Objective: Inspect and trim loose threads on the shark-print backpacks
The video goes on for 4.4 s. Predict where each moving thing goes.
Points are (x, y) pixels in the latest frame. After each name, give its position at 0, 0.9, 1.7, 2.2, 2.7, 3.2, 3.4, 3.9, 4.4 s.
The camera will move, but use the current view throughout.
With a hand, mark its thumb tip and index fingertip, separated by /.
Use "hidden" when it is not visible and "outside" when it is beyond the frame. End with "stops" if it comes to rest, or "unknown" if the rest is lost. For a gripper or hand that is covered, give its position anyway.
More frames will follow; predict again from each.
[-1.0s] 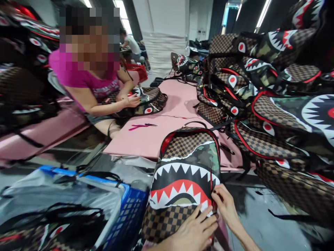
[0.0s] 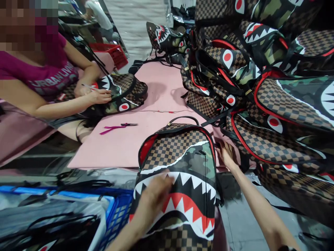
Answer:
checkered shark-print backpack: (176, 190) (166, 222) (175, 204) (181, 197) (182, 193) (190, 186) (191, 182) (189, 185) (182, 188)
left hand: (169, 191)/(176, 180) outside (116, 236)/(130, 220) (168, 182)/(175, 168) (169, 166)/(167, 154) (174, 171)/(172, 156) (174, 172)/(172, 156) (175, 171)/(172, 155) (170, 171)/(171, 161)
right hand: (220, 148)/(220, 143) (229, 187)/(225, 169) outside outside (217, 236)/(216, 237) (169, 145)/(165, 143) (167, 145)/(165, 143) (230, 152)/(231, 152) (209, 219)/(204, 201)

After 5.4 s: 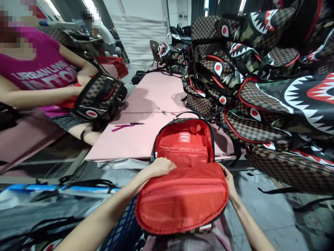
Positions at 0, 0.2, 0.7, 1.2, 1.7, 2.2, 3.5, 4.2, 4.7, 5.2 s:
checkered shark-print backpack: (184, 174) (181, 174) (175, 174) (180, 171) (182, 173) (182, 168) (182, 169) (178, 176) (180, 175) (180, 171)
left hand: (175, 165)/(171, 172) (172, 168)/(167, 177) (153, 161)/(146, 151) (162, 155)/(161, 151) (156, 138)/(157, 136) (208, 189)/(214, 178) (147, 136)/(151, 141) (145, 170)/(144, 171) (146, 164)/(146, 167) (158, 136)/(159, 130)
right hand: (217, 170)/(215, 164) (217, 167)/(214, 164) (211, 167)/(210, 168) (214, 158)/(213, 159) (213, 159)/(215, 162) (218, 157)/(216, 158) (209, 141)/(210, 142) (180, 217)/(168, 217) (180, 220)/(165, 217) (189, 191)/(183, 193)

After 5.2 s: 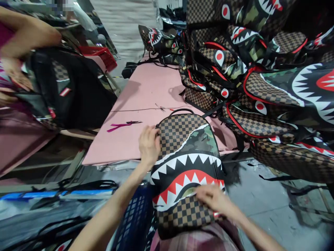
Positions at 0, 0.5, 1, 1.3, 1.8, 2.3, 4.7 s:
checkered shark-print backpack: (187, 171) (189, 168) (189, 166) (190, 166) (189, 168) (191, 166) (205, 199)
left hand: (160, 135)/(161, 129) (192, 167)/(195, 157) (220, 167)/(213, 149) (207, 166)/(208, 150) (208, 165)/(208, 150) (221, 235)/(225, 214) (195, 206)/(187, 178)
right hand: (198, 190)/(192, 192) (215, 150)/(213, 150) (223, 201)/(216, 199) (227, 192)/(221, 186) (218, 208)/(213, 195) (215, 139)/(214, 139) (252, 189)/(243, 179)

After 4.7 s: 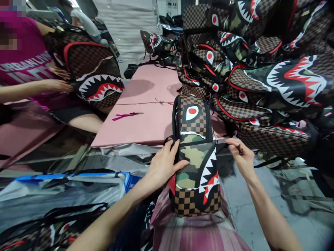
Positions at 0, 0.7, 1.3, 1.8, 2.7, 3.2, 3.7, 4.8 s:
checkered shark-print backpack: (194, 155) (191, 157) (193, 151) (201, 126) (190, 139) (171, 138) (173, 141) (168, 146)
left hand: (186, 159)/(180, 141) (198, 142)/(207, 119) (190, 171)/(188, 163) (190, 175)/(190, 179) (171, 205)/(179, 197) (171, 198)/(172, 200) (172, 196)/(180, 189) (171, 197)/(174, 194)
right hand: (229, 146)/(224, 142) (200, 154)/(200, 153) (209, 163)/(202, 165) (207, 172)/(203, 172) (196, 202)/(192, 200) (194, 202)/(190, 201) (198, 200)/(191, 198) (196, 205)/(195, 192)

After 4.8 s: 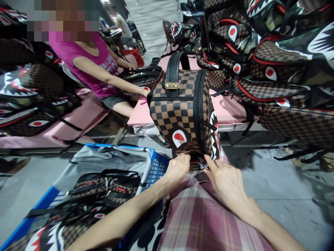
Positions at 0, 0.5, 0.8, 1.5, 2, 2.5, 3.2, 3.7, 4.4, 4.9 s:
checkered shark-print backpack: (184, 119) (182, 116) (183, 115) (194, 112) (213, 115) (216, 109) (214, 106) stops
left hand: (185, 162)/(188, 161) (182, 162)/(187, 161) (182, 162)/(186, 162) (178, 167)/(175, 171) (191, 178)/(197, 176) (195, 175)/(201, 171) (203, 170)/(207, 170) (204, 171)/(204, 175) stops
right hand: (206, 168)/(206, 159) (197, 162)/(200, 167) (196, 160)/(199, 166) (204, 161)/(206, 164) (209, 169)/(212, 175) (211, 164)/(214, 169) (223, 166)/(226, 170) (215, 164)/(219, 169) (213, 165)/(216, 165) (213, 165)/(216, 167)

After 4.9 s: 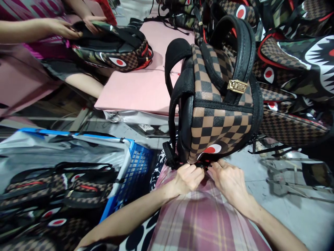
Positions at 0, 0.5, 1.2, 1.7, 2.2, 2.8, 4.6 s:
checkered shark-print backpack: (217, 105) (218, 106) (216, 105) (216, 105) (218, 105) (218, 105) (233, 63)
right hand: (212, 168)/(213, 168) (214, 166)/(213, 166) (212, 166)/(212, 166) (212, 165)/(212, 168) (212, 166)/(214, 168) (211, 165)/(212, 168) (196, 108)/(189, 106)

